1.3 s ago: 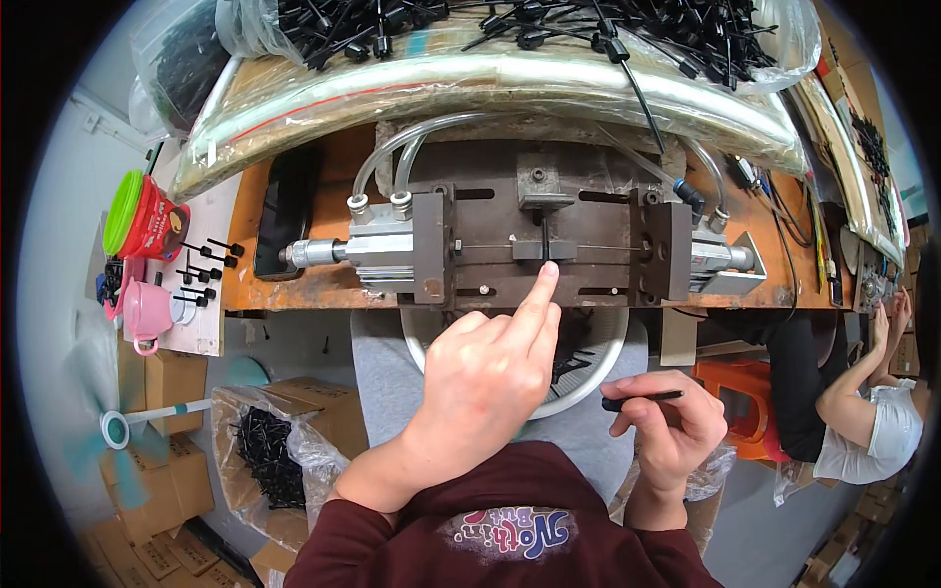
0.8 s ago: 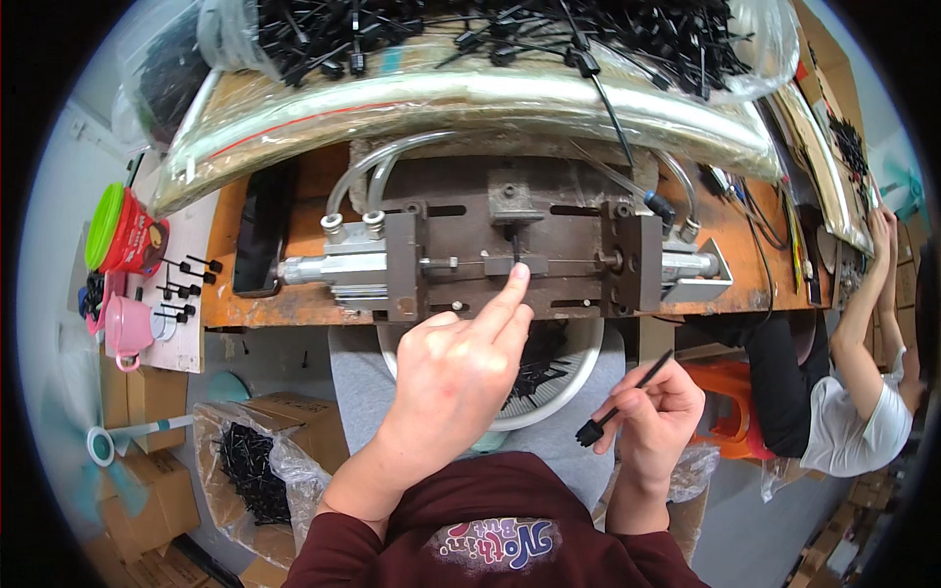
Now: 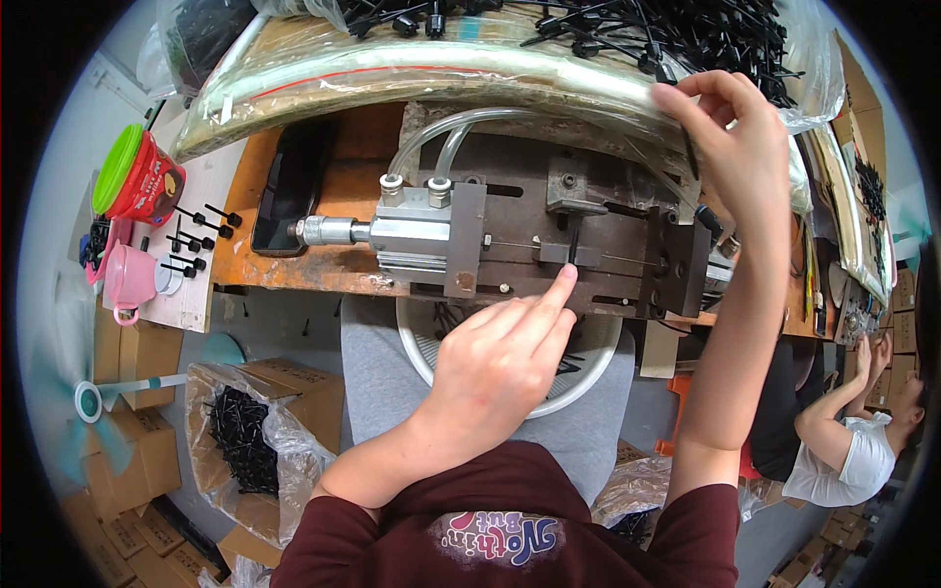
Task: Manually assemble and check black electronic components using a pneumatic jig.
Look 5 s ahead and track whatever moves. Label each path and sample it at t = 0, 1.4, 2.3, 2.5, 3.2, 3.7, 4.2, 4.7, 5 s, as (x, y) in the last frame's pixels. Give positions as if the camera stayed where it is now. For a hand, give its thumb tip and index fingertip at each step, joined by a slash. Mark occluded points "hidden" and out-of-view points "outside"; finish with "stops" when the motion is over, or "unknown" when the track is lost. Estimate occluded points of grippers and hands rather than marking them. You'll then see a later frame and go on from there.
black plastic stem with cap: (685, 129) (569, 242) hidden hidden hidden hidden hidden hidden hidden
handful of black plastic stems: hidden hidden (528, 23) (537, 23) (586, 34) stops
black plastic stem with cap: hidden hidden hidden hidden hidden (639, 18) (656, 23) (710, 11) (726, 45)
left hand: (551, 340)/(561, 318) (531, 460)/(534, 428) (520, 473)/(531, 447) (521, 473)/(530, 452) (528, 477)/(531, 461) (535, 483)/(536, 463) (539, 498)/(549, 457) (533, 488)/(562, 438) (527, 428)/(549, 395)
right hand: (671, 94)/(688, 92) (555, 327)/(563, 302) (537, 30)/(530, 24) (567, 37)/(558, 28) (622, 52)/(597, 13) (627, 44)/(634, 30) (640, 40)/(646, 19) (666, 16)/(668, 16) (739, 37)/(718, 25)

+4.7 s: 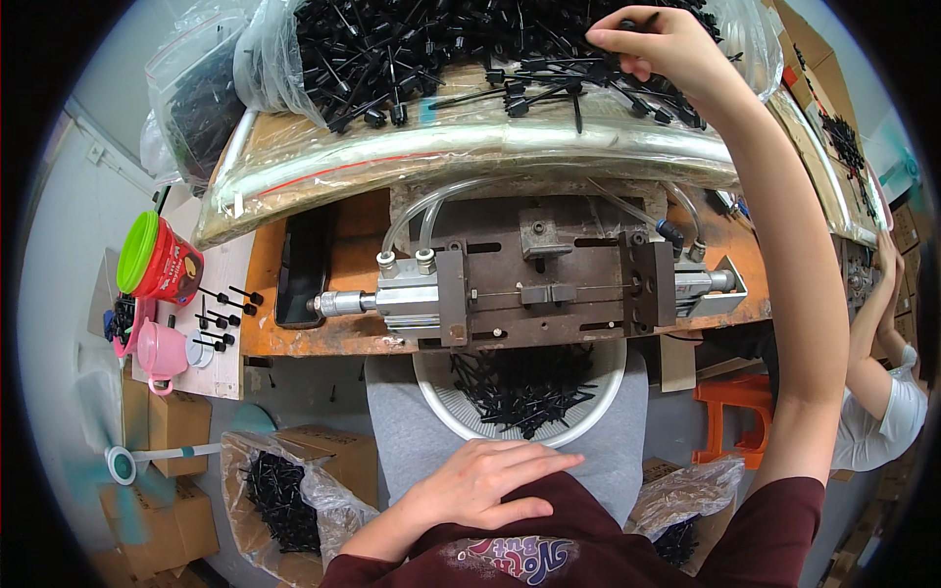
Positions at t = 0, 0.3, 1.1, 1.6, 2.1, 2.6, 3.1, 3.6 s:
black plastic stem with cap: (635, 29) (656, 58) (563, 396) (547, 320) (550, 283) (549, 280) hidden hidden
black plastic stem with cap: hidden hidden (605, 332) (655, 335) (707, 339) (620, 319) (554, 288) (546, 303)
left hand: (552, 507)/(574, 458) (536, 451)/(549, 418) (566, 420)/(585, 390) (554, 398)/(550, 369) (551, 365)/(550, 346) (552, 371)/(551, 348) (538, 463)/(536, 444) (545, 454)/(557, 391)
right hand: (596, 49)/(601, 47) (664, 47)/(645, 41) (589, 347)/(588, 342) (659, 356)/(663, 305) (703, 405)/(722, 324) (599, 370)/(604, 342) (563, 361)/(560, 343) (572, 311)/(570, 274)

